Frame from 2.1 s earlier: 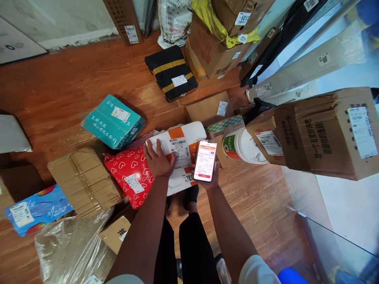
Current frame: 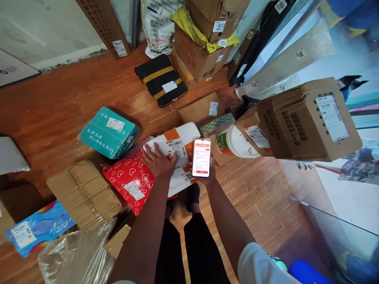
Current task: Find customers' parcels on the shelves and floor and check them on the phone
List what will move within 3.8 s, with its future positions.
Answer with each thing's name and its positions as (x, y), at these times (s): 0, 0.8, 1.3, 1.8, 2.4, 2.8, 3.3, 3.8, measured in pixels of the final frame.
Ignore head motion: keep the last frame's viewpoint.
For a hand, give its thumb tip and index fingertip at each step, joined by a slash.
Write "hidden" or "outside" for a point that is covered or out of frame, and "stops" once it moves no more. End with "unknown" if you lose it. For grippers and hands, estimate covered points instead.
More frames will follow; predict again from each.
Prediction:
white foam box with orange tape: (175, 157) (176, 158) (174, 158) (176, 158) (173, 168) stops
smartphone: (201, 158) (201, 159) (195, 162) (197, 180) (205, 265) outside hidden hidden
left hand: (176, 153)/(155, 143) (176, 149)/(154, 144) (175, 150)/(152, 144) (169, 155)/(148, 146) (170, 236)/(185, 208) outside unknown
right hand: (213, 156)/(196, 150) (213, 156)/(195, 152) (204, 161)/(193, 157) (200, 204)/(197, 171) (231, 275)/(206, 234) unknown

